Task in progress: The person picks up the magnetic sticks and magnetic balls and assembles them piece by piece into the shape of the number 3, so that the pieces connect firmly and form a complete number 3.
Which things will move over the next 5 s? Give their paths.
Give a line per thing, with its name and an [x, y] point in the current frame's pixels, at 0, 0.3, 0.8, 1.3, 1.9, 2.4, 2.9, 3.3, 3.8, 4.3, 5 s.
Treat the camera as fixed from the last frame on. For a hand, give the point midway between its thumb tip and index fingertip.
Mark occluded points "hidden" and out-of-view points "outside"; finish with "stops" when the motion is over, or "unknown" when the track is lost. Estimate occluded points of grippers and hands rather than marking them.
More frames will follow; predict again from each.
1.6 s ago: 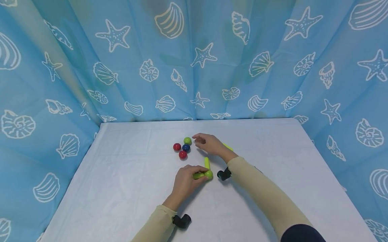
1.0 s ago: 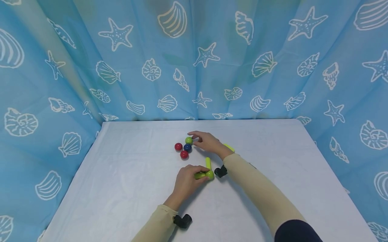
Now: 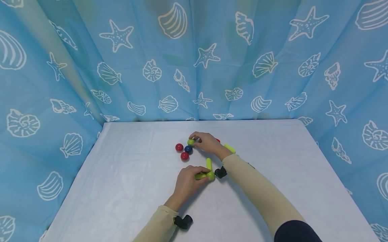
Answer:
green magnetic ball: [191, 143] [192, 143] [196, 144] [200, 146] [206, 149] [209, 153] stops
right hand: [195, 142] [195, 141] [198, 142] [203, 144] [208, 147] [211, 150] [212, 152] stops

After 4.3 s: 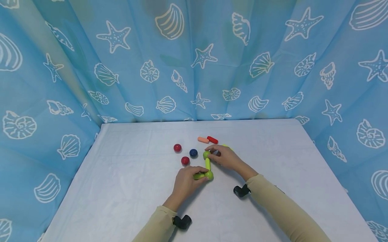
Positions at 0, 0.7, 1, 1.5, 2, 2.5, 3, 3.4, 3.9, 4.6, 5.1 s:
right hand: [209, 153] [211, 153] [215, 153] [217, 152] [214, 148] [212, 143] [209, 139] [206, 139] [206, 140] [209, 145] [211, 144]

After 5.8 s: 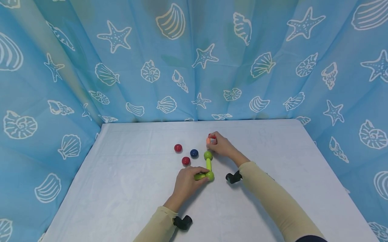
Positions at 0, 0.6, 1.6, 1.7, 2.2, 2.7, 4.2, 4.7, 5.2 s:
right hand: [210, 141] [209, 143] [210, 143] [210, 143] [210, 143] [210, 143] [201, 146] [198, 149] [197, 151]

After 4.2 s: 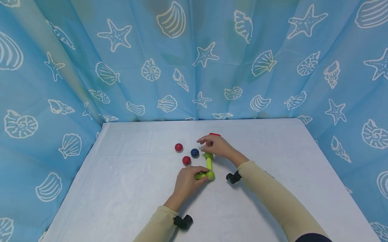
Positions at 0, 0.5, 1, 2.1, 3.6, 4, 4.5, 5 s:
blue magnetic ball: [195, 153] [195, 153] [194, 152] [196, 150] [201, 143] [202, 140] [205, 136] [208, 135]
right hand: [202, 145] [199, 148] [198, 150] [199, 149] [203, 142] [204, 138] [207, 135] [210, 133]

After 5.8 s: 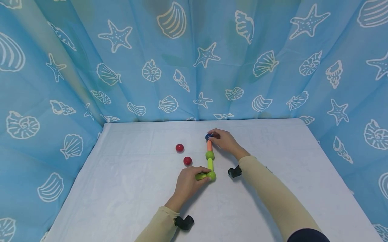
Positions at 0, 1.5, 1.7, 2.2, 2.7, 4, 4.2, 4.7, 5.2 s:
lime green magnetic stick: [231, 149] [231, 149] [231, 149] [231, 149] [231, 148] [227, 148] [227, 148] [226, 145] [219, 139]
right hand: [211, 136] [214, 136] [217, 137] [226, 140] [231, 146] [229, 148] [229, 148] [228, 145] [222, 140]

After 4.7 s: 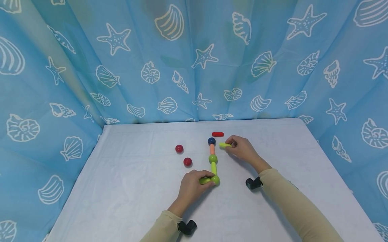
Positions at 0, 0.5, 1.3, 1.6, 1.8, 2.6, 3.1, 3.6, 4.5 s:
lime green magnetic stick: [226, 145] [218, 140] [204, 138] [203, 139] [203, 141] stops
right hand: [228, 145] [221, 140] [207, 139] [206, 139] [205, 141] [206, 142] [206, 141] [212, 138] [214, 139]

